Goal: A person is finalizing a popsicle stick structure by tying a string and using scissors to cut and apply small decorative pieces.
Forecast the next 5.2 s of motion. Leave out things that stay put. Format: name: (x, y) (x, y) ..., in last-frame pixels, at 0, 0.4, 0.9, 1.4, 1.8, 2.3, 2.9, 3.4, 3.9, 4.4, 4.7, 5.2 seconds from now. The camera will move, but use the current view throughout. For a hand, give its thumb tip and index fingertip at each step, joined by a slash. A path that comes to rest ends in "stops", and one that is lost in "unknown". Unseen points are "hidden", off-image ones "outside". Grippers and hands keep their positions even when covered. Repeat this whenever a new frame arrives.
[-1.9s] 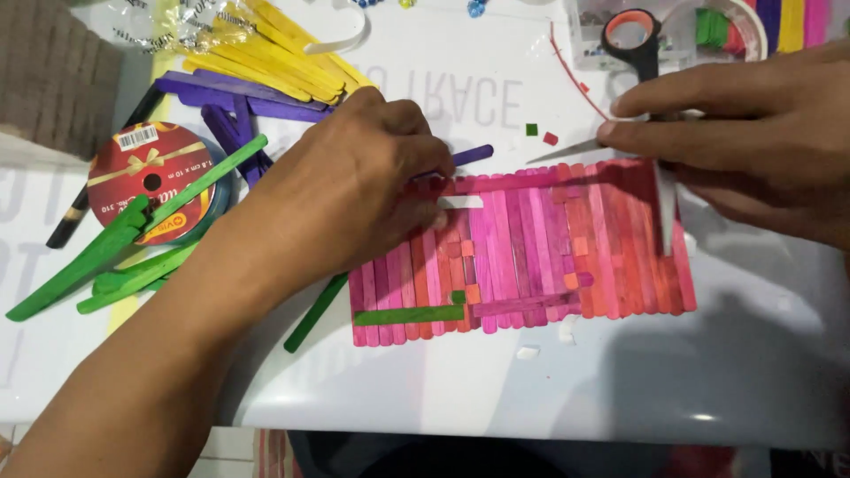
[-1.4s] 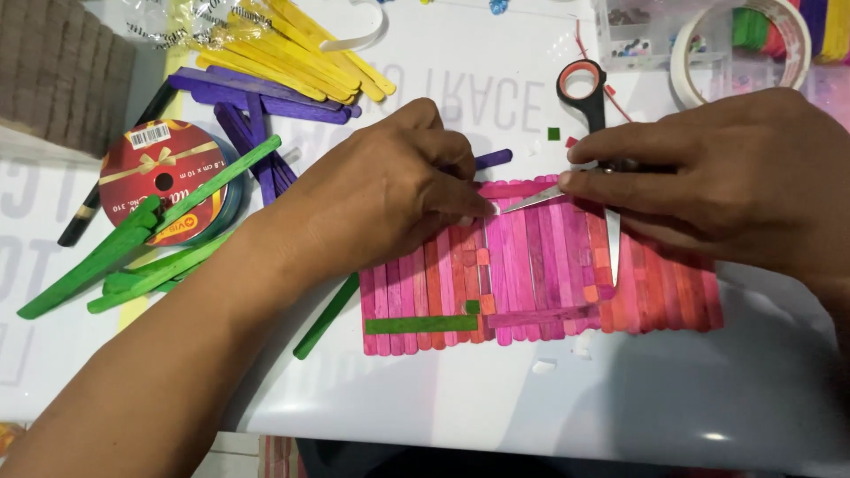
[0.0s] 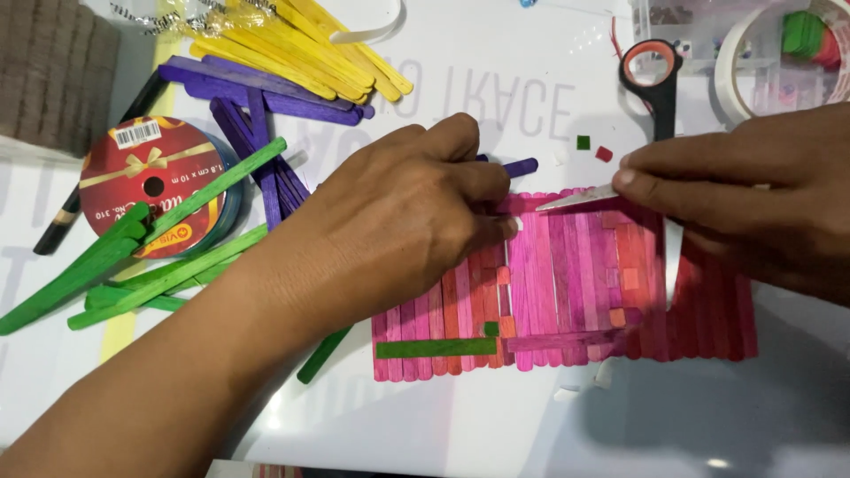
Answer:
black and orange scissors: (664, 175) (640, 184) (637, 183) (645, 179) (644, 180) (643, 178) (648, 178) (645, 179) (643, 180) stops
left hand: (521, 224)/(459, 230) (513, 226)/(464, 241) (513, 214)/(440, 243) (512, 214)/(441, 242) (511, 213)/(440, 239) (514, 219)/(447, 234) (510, 217)/(440, 235) (511, 217)/(444, 231) (512, 220)/(456, 235) (513, 226)/(450, 228) (515, 229)/(451, 234) (514, 240)/(448, 237)
right hand: (667, 218)/(620, 171) (640, 219)/(594, 184) (652, 228)/(599, 185) (651, 219)/(601, 178) (662, 226)/(605, 179) (675, 225)/(597, 191) (683, 217)/(608, 180) (678, 226)/(606, 183) (672, 224)/(603, 182) (677, 210)/(602, 187) (671, 220)/(603, 183) (672, 227)/(601, 185)

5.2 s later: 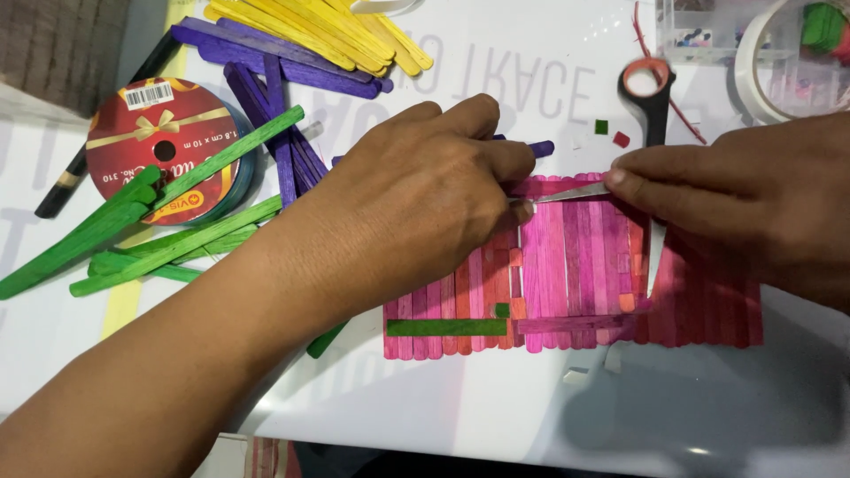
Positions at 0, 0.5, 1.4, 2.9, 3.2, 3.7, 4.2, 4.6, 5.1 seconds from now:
black and orange scissors: (656, 175) (651, 172) (760, 76) (753, 97) (752, 96) (748, 118) (751, 112) (741, 115) (735, 125)
pink and red popsicle stick panel: (571, 264) (570, 262) (582, 276) (571, 282) (575, 284) (571, 267) stops
purple popsicle stick: (538, 149) (538, 149) (538, 149) (538, 149) (538, 149) (538, 149) (538, 149) (506, 149) (533, 165)
purple popsicle stick: hidden hidden (369, 162) hidden hidden hidden hidden (390, 119) (391, 119)
left hand: (529, 225)/(462, 221) (527, 208)/(458, 216) (555, 196)/(508, 212) (547, 196)/(518, 210) (540, 202)/(535, 191) (503, 295)/(478, 193) (510, 308)/(459, 209) (512, 310)/(455, 194) (504, 308)/(460, 211)
right hand: (684, 218)/(617, 173) (678, 210)/(609, 168) (727, 84)/(716, 54) (720, 94)/(723, 67) (709, 101)/(722, 66) (724, 122)/(703, 86) (730, 119)/(711, 79) (737, 124)/(709, 81) (712, 138)/(697, 100)

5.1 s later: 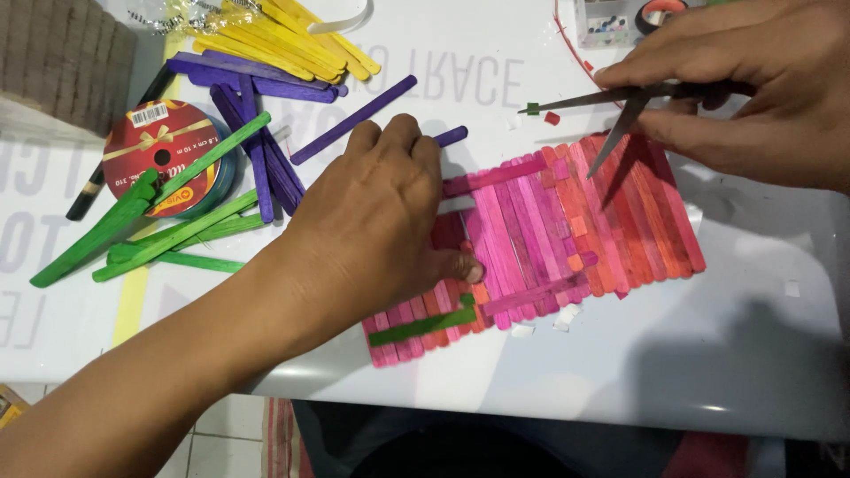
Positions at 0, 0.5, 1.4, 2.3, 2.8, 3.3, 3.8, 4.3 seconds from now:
black and orange scissors: (641, 93) (658, 83) (686, 119) (680, 130) (658, 157) (667, 125) (637, 125) (634, 131)
pink and red popsicle stick panel: (526, 240) (519, 256) (547, 179) (553, 188) (550, 200) (547, 194) (541, 195) (532, 192)
left hand: (472, 281)/(424, 195) (476, 211)/(452, 218) (487, 158)/(498, 155) (492, 181)/(492, 165) (491, 182)/(500, 168) (482, 181)/(494, 165) (482, 182)/(487, 174) (479, 179)/(485, 173)
right hand: (627, 107)/(605, 75) (657, 96)/(616, 75) (674, 167)/(638, 135) (682, 168)/(627, 126) (644, 71)/(599, 37) (675, 157)/(612, 111) (665, 174)/(597, 126) (655, 185)/(592, 144)

